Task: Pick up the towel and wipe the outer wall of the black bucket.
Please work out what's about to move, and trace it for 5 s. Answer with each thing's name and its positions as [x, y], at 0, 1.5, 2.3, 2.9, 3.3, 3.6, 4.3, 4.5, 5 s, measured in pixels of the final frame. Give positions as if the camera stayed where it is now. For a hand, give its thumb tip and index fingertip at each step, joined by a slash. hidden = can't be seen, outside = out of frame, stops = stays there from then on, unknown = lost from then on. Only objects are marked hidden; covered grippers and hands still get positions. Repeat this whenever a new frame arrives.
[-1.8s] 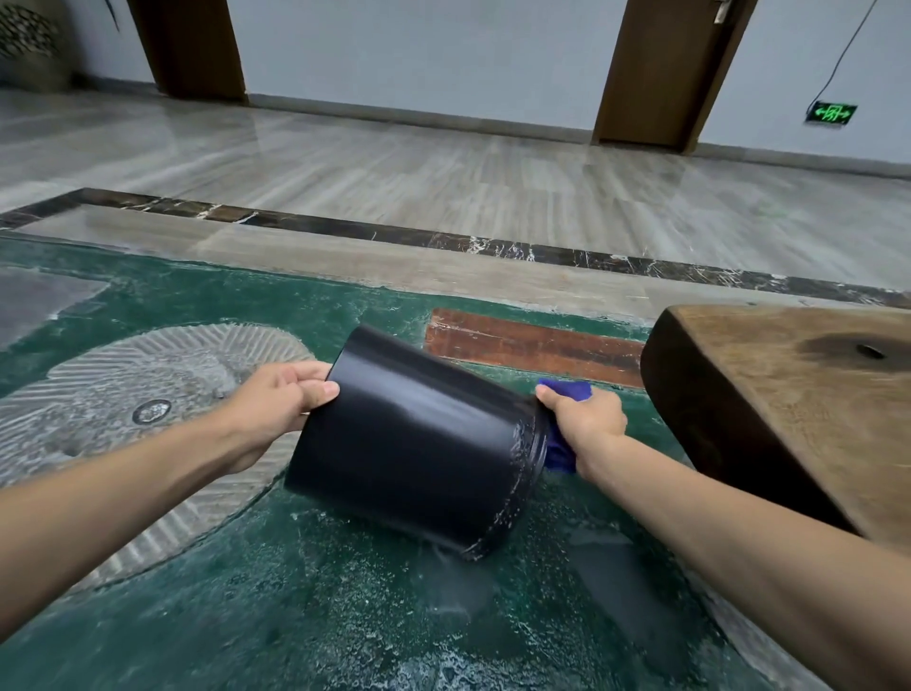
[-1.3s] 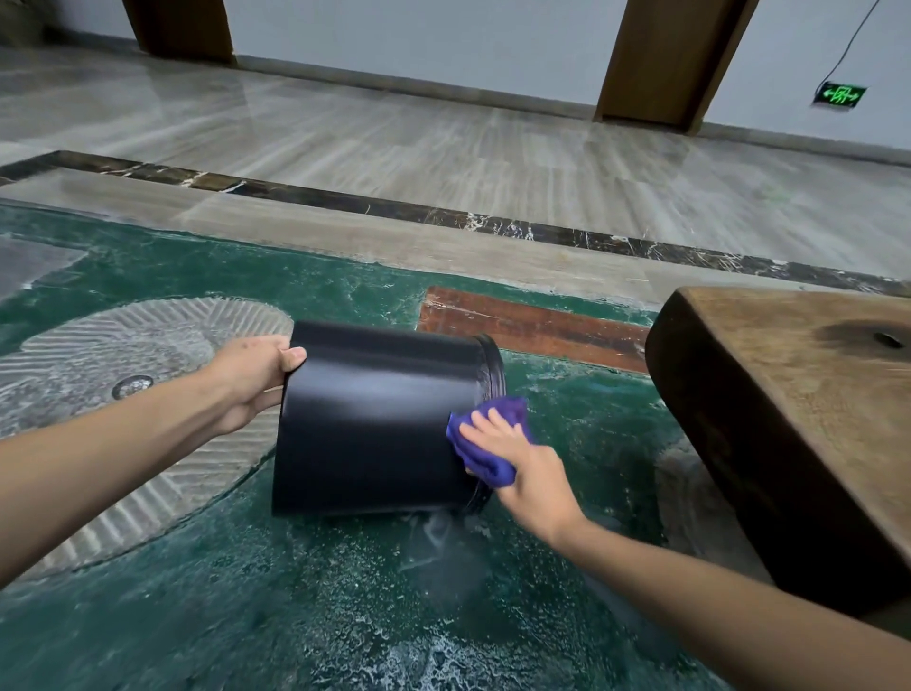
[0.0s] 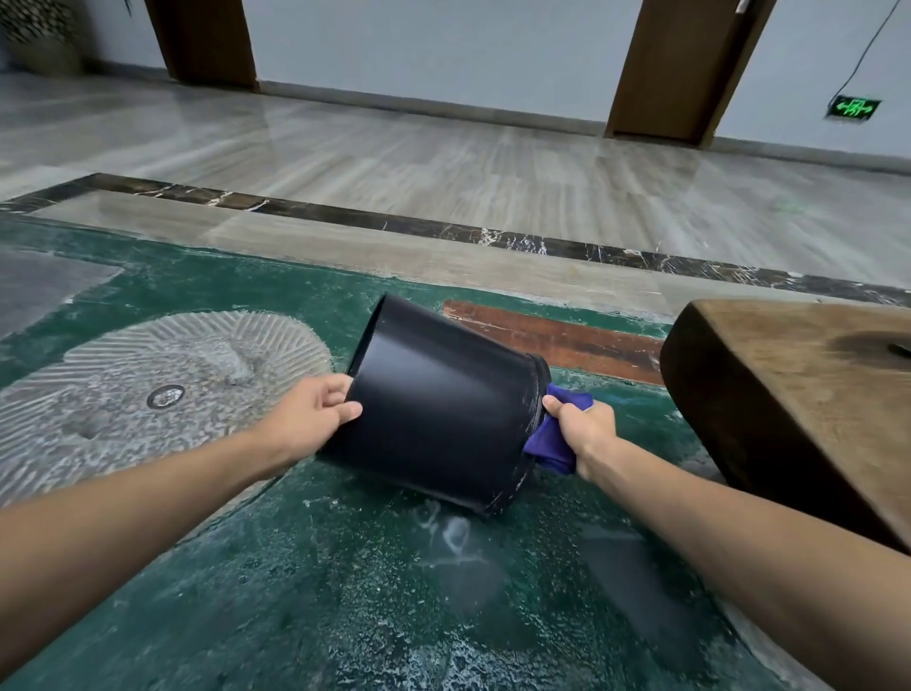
black bucket: [437, 405] [430, 438] [451, 406] [433, 418] [420, 413] [422, 405] [421, 409] [447, 409] [459, 413]
purple towel: [555, 432] [561, 545] [565, 464] [564, 402] [539, 417] [534, 448] [542, 514] [588, 500] [603, 511]
left hand: [355, 411]/[375, 400] [359, 390]/[354, 385] [376, 413]/[364, 427] [366, 354]/[369, 371] [366, 343]/[367, 341] [356, 338]/[348, 334] [348, 338]/[350, 333] [396, 330]/[381, 329] [428, 319]/[416, 324]
right hand: [545, 400]/[556, 404] [549, 515]/[549, 508] [547, 413]/[560, 424] [543, 381]/[542, 371] [523, 438]/[525, 395] [547, 504]/[497, 453] [572, 519]/[523, 494] [596, 493]/[563, 462] [594, 479]/[595, 469]

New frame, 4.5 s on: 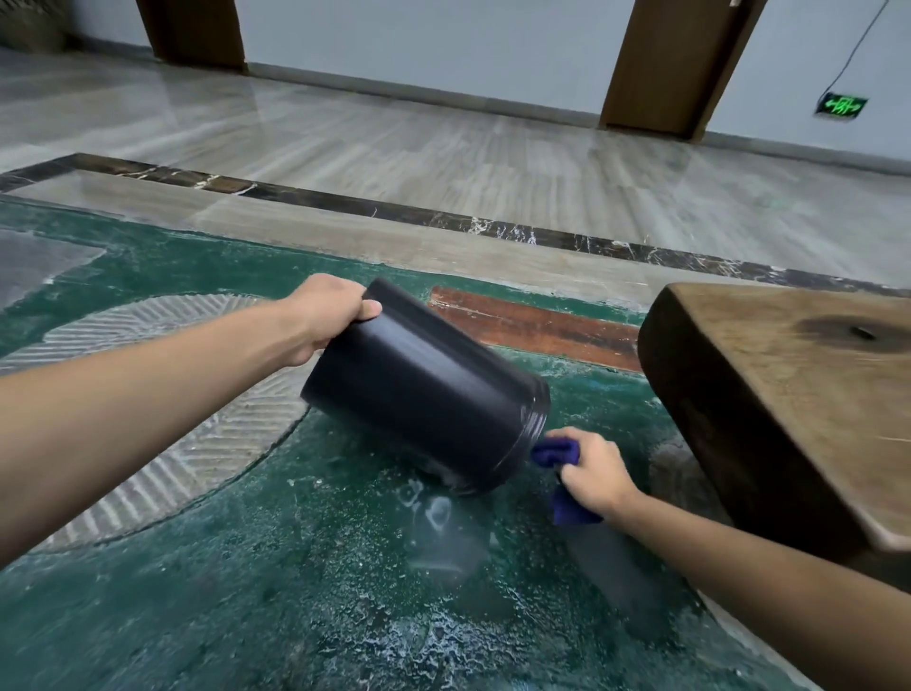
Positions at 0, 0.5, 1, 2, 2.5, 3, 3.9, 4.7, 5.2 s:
black bucket: [427, 388] [438, 394] [402, 366] [397, 361] [428, 385] [401, 463] [411, 475] [458, 474] hidden
purple towel: [564, 479] [578, 490] [525, 399] [510, 447] [581, 401] [564, 436] [551, 501] [587, 545] outside
left hand: [378, 309]/[363, 308] [410, 299]/[396, 303] [350, 328]/[358, 303] [337, 326]/[350, 292] [350, 358]/[391, 334] [307, 374]/[322, 404] [302, 390]/[320, 401] [340, 425]/[387, 404] unknown
right hand: [571, 472]/[541, 443] [570, 459]/[571, 449] [524, 377]/[524, 363] [530, 456]/[501, 424] [570, 381]/[571, 354] [543, 431]/[514, 408] [505, 478]/[521, 442] [547, 515]/[548, 449] outside

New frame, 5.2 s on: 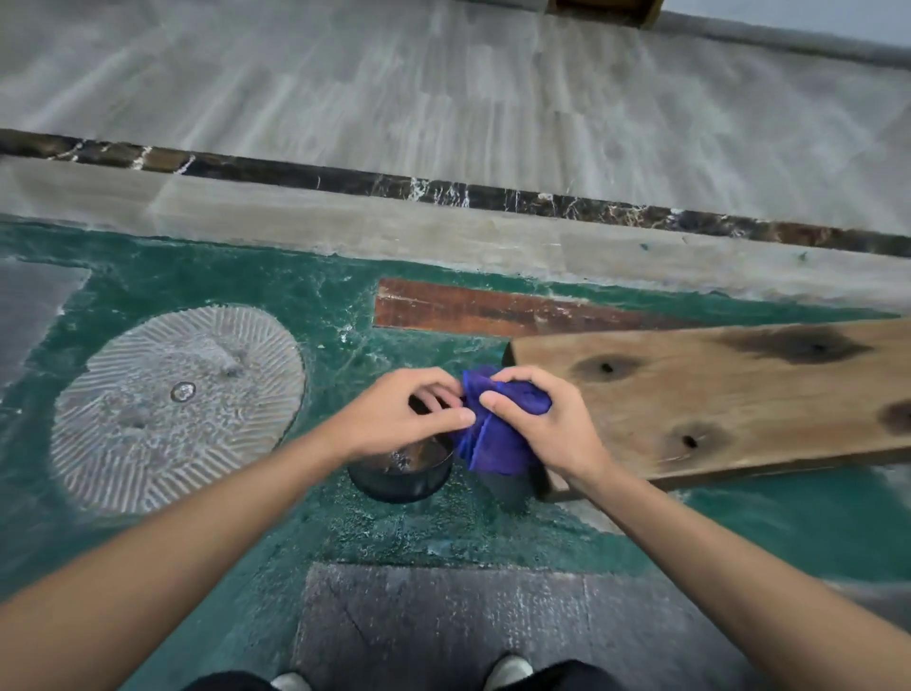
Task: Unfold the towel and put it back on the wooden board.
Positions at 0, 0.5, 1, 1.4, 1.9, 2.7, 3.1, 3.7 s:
purple towel: [498, 423] outside hidden hidden hidden hidden outside outside
left hand: [472, 420]/[470, 401] outside unknown

